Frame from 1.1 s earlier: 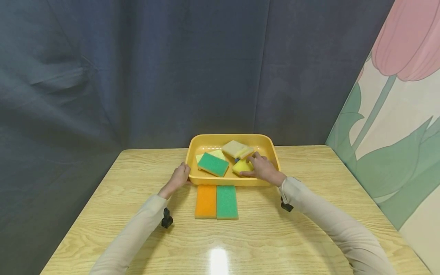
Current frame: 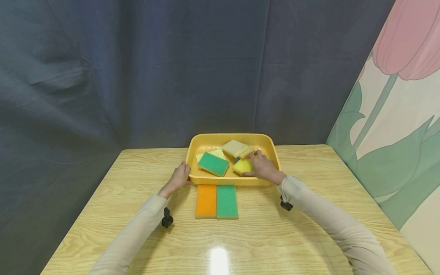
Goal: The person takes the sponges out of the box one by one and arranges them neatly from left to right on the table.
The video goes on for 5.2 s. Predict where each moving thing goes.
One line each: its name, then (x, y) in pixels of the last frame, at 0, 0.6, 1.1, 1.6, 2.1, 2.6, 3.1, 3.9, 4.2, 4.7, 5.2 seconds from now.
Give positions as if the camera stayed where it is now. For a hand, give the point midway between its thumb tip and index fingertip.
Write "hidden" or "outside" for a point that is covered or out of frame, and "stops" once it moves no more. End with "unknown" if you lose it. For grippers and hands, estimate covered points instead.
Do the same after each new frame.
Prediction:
bright yellow sponge: (243, 166) (244, 165) (244, 165) (244, 164) (245, 164) (248, 163) (250, 163) (252, 161) stops
right hand: (249, 165) (249, 166) (249, 165) (249, 163) (250, 164) (252, 164) (255, 163) (257, 161) stops

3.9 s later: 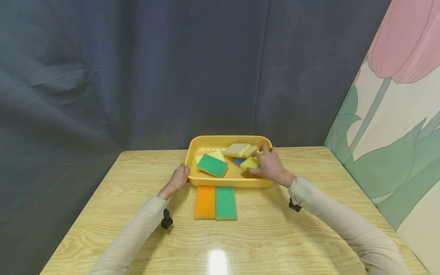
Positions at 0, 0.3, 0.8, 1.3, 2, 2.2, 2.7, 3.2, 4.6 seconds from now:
right hand: (255, 163) (256, 163) (257, 162) (256, 160) (255, 162) (255, 163) (255, 165) (255, 168) (253, 175)

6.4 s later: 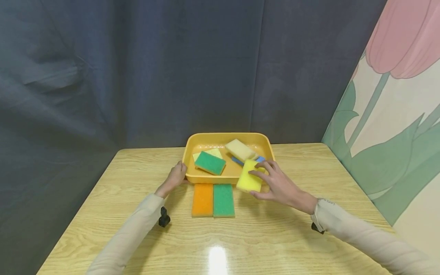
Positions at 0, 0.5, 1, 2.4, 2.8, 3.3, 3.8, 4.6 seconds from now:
bright yellow sponge: (250, 176) (249, 181) (248, 187) (247, 202) (247, 204) (246, 203) (245, 202) (244, 201)
right hand: (255, 182) (254, 189) (253, 194) (252, 210) (252, 212) (251, 212) (249, 210) (248, 209)

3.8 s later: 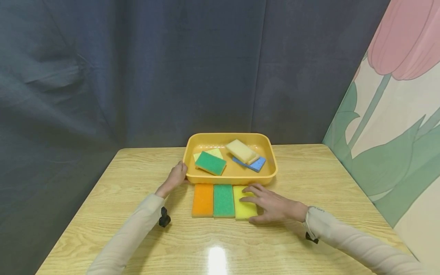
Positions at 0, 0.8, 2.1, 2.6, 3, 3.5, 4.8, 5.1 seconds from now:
right hand: (249, 210) (248, 209) (246, 201) (249, 184) (247, 172) (248, 162) (246, 157) (247, 157)

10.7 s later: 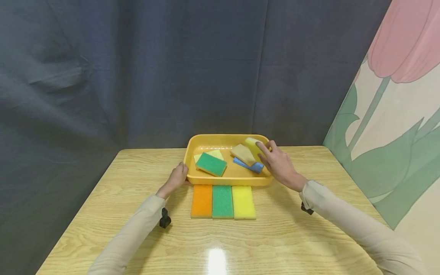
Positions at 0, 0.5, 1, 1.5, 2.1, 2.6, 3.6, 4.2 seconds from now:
yellow sponge with pale foam: (255, 148) (257, 149) (257, 151) (258, 153) (260, 155) (261, 158) (261, 166) (263, 169)
right hand: (262, 151) (265, 152) (265, 155) (268, 157) (269, 158) (270, 158) (270, 167) (272, 166)

